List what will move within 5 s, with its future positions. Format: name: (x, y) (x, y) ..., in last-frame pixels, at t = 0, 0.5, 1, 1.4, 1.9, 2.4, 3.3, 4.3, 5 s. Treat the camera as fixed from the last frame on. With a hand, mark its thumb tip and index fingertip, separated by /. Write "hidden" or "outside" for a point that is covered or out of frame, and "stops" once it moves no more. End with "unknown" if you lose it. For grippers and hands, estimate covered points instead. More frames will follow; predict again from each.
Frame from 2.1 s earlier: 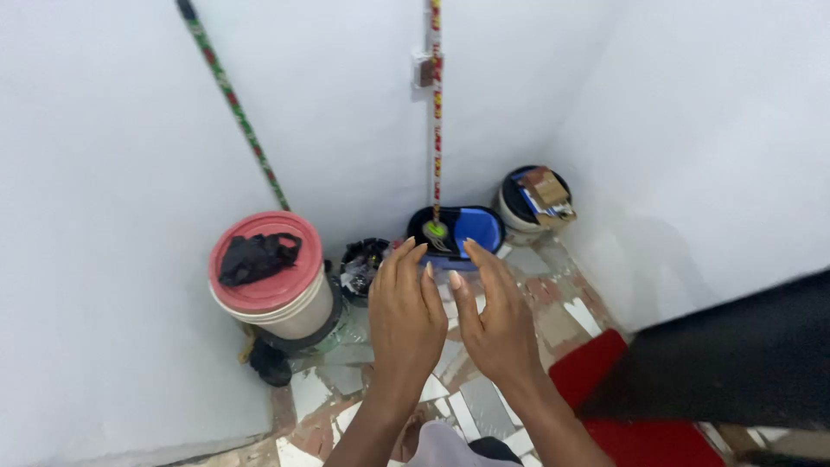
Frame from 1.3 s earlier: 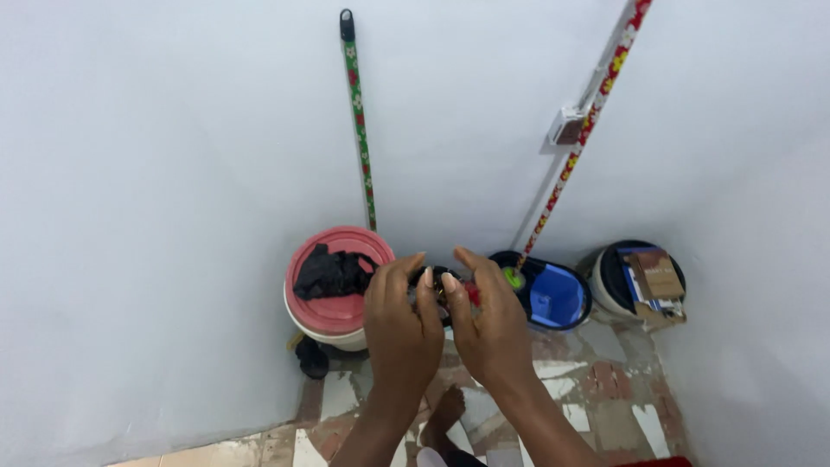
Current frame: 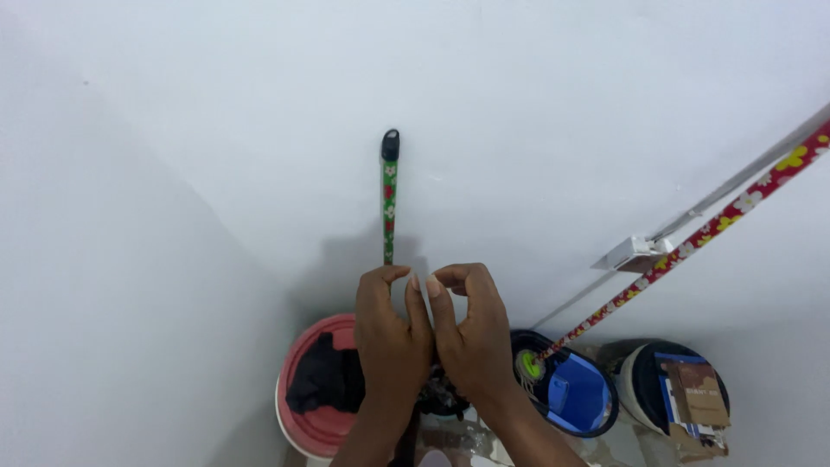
long scrub brush with green floral handle: (389, 246) (412, 226) (448, 210) (450, 218) (407, 217) (351, 235) (281, 300) outside outside
left hand: (412, 280)/(402, 272) (426, 216)/(401, 200) (457, 207)/(441, 197) (471, 218)/(445, 205) (428, 221)/(419, 229) (374, 237)/(374, 246) (316, 303)/(338, 274) outside outside
right hand: (433, 280)/(440, 281) (431, 209)/(446, 202) (451, 183)/(469, 161) (455, 184)/(457, 178) (416, 179)/(415, 173) (347, 203)/(352, 185) (259, 305)/(269, 279) outside unknown

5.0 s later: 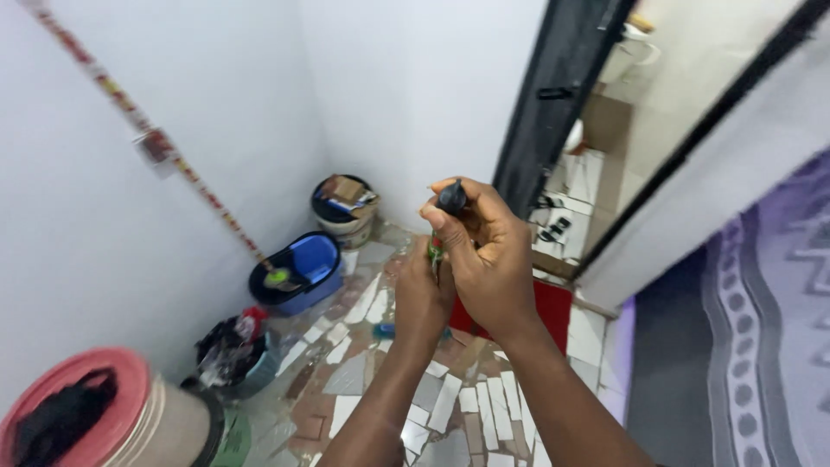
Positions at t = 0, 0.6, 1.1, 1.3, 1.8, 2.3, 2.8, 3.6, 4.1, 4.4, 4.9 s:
long scrub brush with green floral handle: (436, 254) (561, 304) (671, 324) (704, 300) (738, 241) (709, 178) (685, 128) (678, 41) (654, 2) outside outside
left hand: (447, 255)/(442, 250) (571, 316)/(566, 293) (679, 340)/(672, 336) (709, 318)/(703, 323) (739, 258)/(718, 271) (705, 196)/(697, 211) (688, 148)/(676, 162) (686, 57)/(676, 76) (653, 15)/(645, 38) outside/(639, 1) outside
right hand: (432, 212)/(434, 193) (592, 242)/(592, 227) (746, 261)/(732, 250) (771, 242)/(760, 235) (806, 184)/(790, 185) (752, 131)/(744, 135) (720, 81)/(710, 88) outside/(690, 5) outside outside outside

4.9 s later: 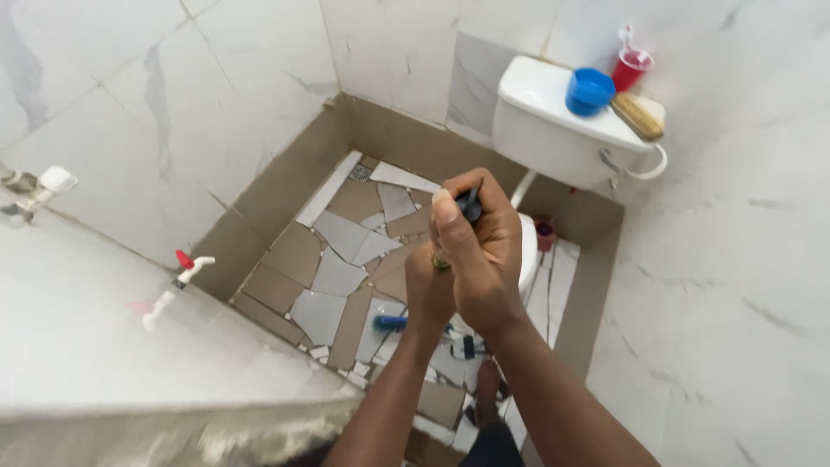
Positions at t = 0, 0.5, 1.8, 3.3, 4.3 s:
long scrub brush with green floral handle: (442, 261) (451, 155) (396, 79) (339, 4) (296, 2)
left hand: (460, 237)/(463, 254) (471, 151)/(465, 170) (420, 88)/(415, 104) (361, 23)/(361, 45) (331, 20)/(324, 22)
right hand: (446, 203)/(444, 210) (457, 87)/(457, 101) outside/(389, 15) outside outside

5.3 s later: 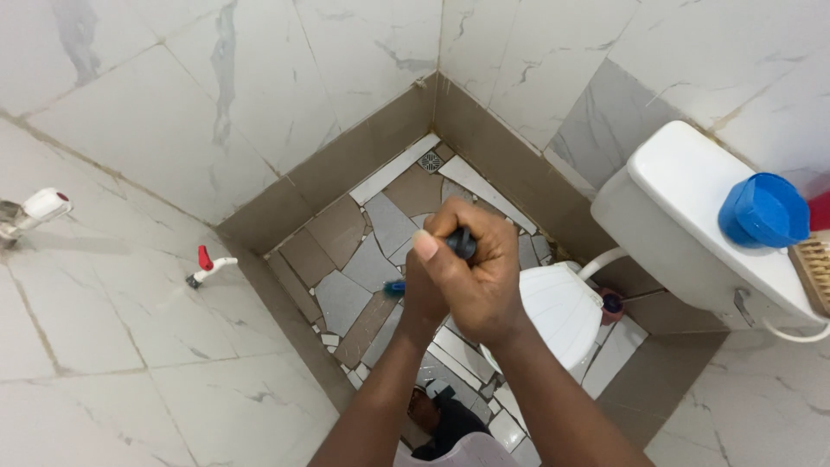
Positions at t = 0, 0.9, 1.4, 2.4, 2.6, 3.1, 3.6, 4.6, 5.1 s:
long scrub brush with green floral handle: (436, 263) (436, 264) (449, 263) (452, 261) (452, 265) (454, 261) (459, 243) (412, 158) (393, 157)
left hand: (472, 245)/(459, 246) (470, 244)/(461, 247) (485, 249)/(469, 246) (490, 244)/(476, 249) (489, 249)/(472, 247) (489, 243)/(479, 256) (497, 231)/(481, 230) (437, 168)/(430, 167) (417, 159)/(412, 159)
right hand: (426, 240)/(446, 264) (422, 240)/(446, 261) (444, 237)/(463, 258) (449, 231)/(468, 252) (445, 237)/(463, 258) (462, 231)/(476, 255) (470, 222)/(489, 246) (406, 97)/(420, 128) (379, 82)/(385, 122)

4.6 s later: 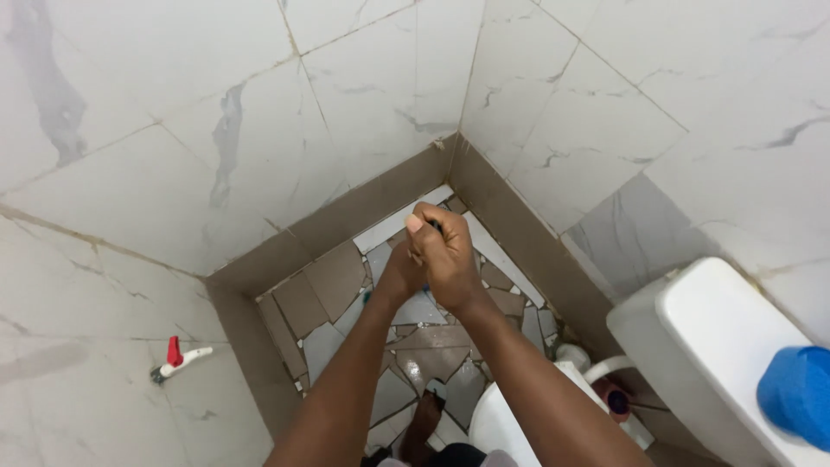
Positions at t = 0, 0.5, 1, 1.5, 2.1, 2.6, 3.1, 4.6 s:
long scrub brush with green floral handle: (415, 256) (395, 253) (414, 220) (410, 153) (421, 206) (399, 153) (406, 168) (441, 191)
left hand: (439, 254)/(433, 250) (420, 240)/(414, 238) (441, 227)/(435, 237) (435, 162)/(435, 164) (441, 218)/(438, 235) (420, 165)/(417, 181) (435, 173)/(427, 180) (464, 195)/(458, 213)
right hand: (414, 219)/(427, 248) (388, 218)/(390, 241) (424, 143)/(409, 185) (425, 58)/(416, 111) (428, 95)/(423, 148) (409, 39)/(403, 100) (405, 91)/(406, 137) (447, 91)/(444, 140)

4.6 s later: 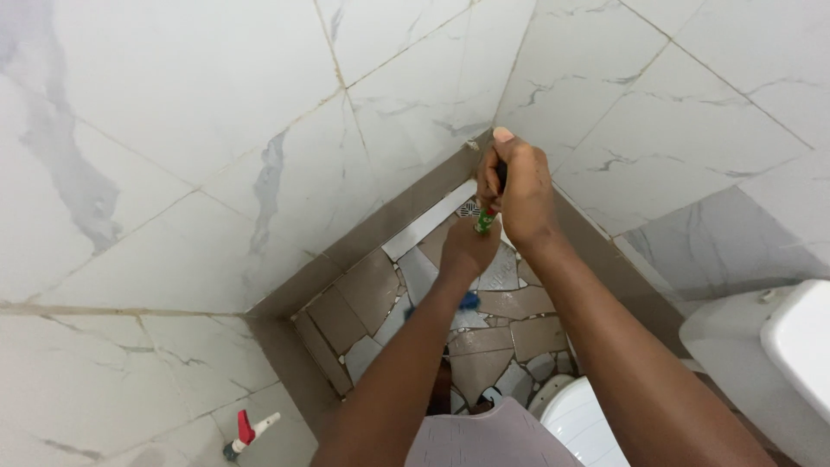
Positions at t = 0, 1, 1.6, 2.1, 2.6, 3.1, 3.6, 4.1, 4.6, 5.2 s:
long scrub brush with green floral handle: (482, 224) (443, 211) (428, 213) (403, 204) (386, 229) (342, 210) (344, 215) (277, 108) (264, 90) (226, 73)
left hand: (499, 221)/(490, 237) (463, 206)/(451, 219) (434, 206)/(425, 220) (421, 199)/(411, 203) (398, 220)/(394, 233) (367, 196)/(361, 197) (365, 202)/(361, 217) (311, 105)/(312, 117) (304, 97)/(304, 106) (264, 81)/(269, 97)
right hand: (508, 134)/(501, 185) (462, 141)/(465, 190) (443, 120)/(449, 185) (408, 135)/(415, 182) (374, 139)/(389, 191) (335, 163)/(355, 199) (303, 119)/(325, 168) outside/(239, 45) outside/(221, 31) outside

